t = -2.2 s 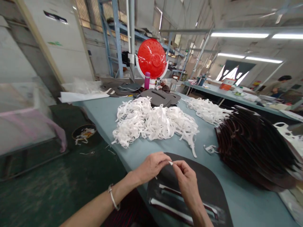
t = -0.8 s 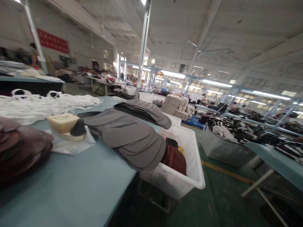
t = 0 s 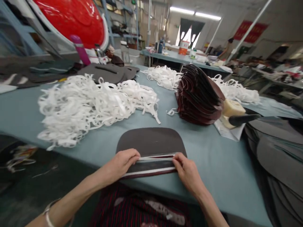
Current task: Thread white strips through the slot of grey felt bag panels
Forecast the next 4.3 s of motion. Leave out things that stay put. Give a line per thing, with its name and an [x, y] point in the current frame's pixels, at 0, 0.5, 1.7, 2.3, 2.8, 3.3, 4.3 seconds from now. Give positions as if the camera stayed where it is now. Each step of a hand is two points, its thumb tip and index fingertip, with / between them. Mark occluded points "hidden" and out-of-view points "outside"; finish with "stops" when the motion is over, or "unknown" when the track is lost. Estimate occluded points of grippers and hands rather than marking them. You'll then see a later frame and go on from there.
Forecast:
white strip: [156, 158] [152, 155] [149, 163] [150, 161] [149, 161] [143, 154] [157, 161]
left hand: [139, 154]/[139, 161] [132, 144]/[134, 148] [122, 154]/[122, 158] [130, 169]/[134, 156] [130, 171]/[137, 157] [131, 157]/[133, 148] [127, 157]/[127, 147]
right hand: [175, 159]/[175, 163] [171, 161]/[171, 165] [171, 167]/[173, 173] [174, 168]/[175, 173] [174, 168]/[172, 168] [159, 155]/[157, 160] [139, 149]/[134, 151]

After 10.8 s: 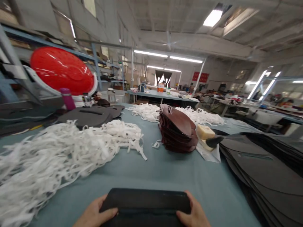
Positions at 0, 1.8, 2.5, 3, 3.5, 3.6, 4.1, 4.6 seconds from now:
grey slotted bag panel: [148, 208] outside stops
white strip: hidden [153, 210] [156, 203] [155, 200] [155, 200] [155, 200] [153, 196] [161, 197]
left hand: [119, 207]/[122, 199] [124, 205]/[120, 216] [127, 192]/[125, 199] [127, 192]/[123, 200] [127, 192]/[122, 200] [127, 192]/[121, 200] [136, 212]/[142, 197] [126, 197]/[132, 188]
right hand: [179, 211]/[178, 196] [180, 212]/[181, 219] [186, 208]/[187, 217] [187, 206]/[188, 214] [188, 206]/[189, 214] [188, 206]/[189, 215] [163, 210]/[157, 201] [140, 183]/[139, 185]

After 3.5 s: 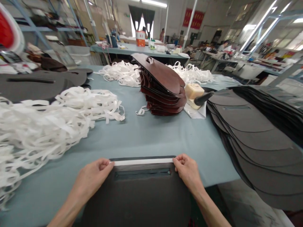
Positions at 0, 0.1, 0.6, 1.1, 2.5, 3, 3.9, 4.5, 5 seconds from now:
grey slotted bag panel: [141, 195] [141, 195] [141, 195] [141, 195] [121, 210] [118, 214] [125, 212] [129, 207] [122, 195]
white strip: [143, 161] [143, 162] [143, 159] [155, 157] [140, 158] [145, 159] [147, 163] [149, 159] [139, 151]
left hand: [113, 162]/[110, 168] [113, 162]/[109, 168] [124, 176]/[129, 163] [110, 168]/[116, 158] [110, 167]/[120, 158] [113, 170]/[124, 160] [128, 177]/[134, 167] [131, 173]/[136, 160] [100, 171]/[107, 159]
right hand: [175, 159]/[175, 164] [175, 159]/[175, 165] [151, 169]/[145, 163] [125, 152]/[125, 153] [146, 169]/[140, 164] [155, 169]/[151, 170] [161, 182]/[153, 176] [157, 174]/[158, 173] [152, 161]/[157, 165]

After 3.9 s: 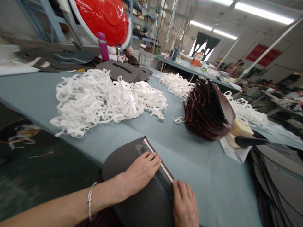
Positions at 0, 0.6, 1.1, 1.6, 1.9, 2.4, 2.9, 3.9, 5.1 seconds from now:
grey slotted bag panel: [144, 192] [148, 191] [148, 178] [148, 178] [149, 180] [149, 187] [143, 170] [143, 185] [143, 185]
white strip: [164, 166] [165, 164] [163, 155] stops
white strip: hidden hidden hidden hidden hidden hidden hidden [105, 122] [145, 169]
left hand: [155, 167]/[161, 162] [157, 166]/[164, 158] [139, 148]/[146, 143] [138, 144]/[145, 139] [138, 146]/[145, 140] [134, 154]/[141, 146] [139, 148]/[145, 143] [93, 126]/[100, 120] [145, 141]/[149, 140]
right hand: [178, 193]/[172, 181] [176, 182]/[176, 182] [177, 168]/[178, 175] [176, 168]/[178, 175] [184, 171]/[180, 168] [178, 184]/[176, 178] [167, 163]/[168, 158] [112, 131]/[108, 132] [145, 163]/[145, 163]

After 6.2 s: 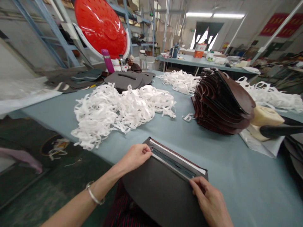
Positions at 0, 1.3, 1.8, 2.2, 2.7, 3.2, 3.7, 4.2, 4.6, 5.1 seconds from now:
white strip: [170, 167] [172, 164] [172, 166] [172, 166] [173, 167] [165, 159] [165, 153] [174, 163] [162, 154] [176, 167]
left hand: [151, 152]/[150, 155] [150, 154]/[153, 152] [144, 164]/[160, 156] [146, 164]/[162, 158] [164, 176]/[177, 169] [153, 153]/[154, 143] [148, 140]/[148, 130] [150, 150]/[151, 143] [150, 149]/[155, 147] [150, 152]/[156, 149]
right hand: [191, 181]/[190, 186] [198, 180]/[197, 187] [198, 182]/[201, 189] [199, 184]/[198, 188] [200, 185]/[199, 187] [179, 167]/[172, 166] [179, 164]/[179, 166] [158, 145]/[153, 145] [169, 162]/[162, 159] [159, 153]/[154, 150]

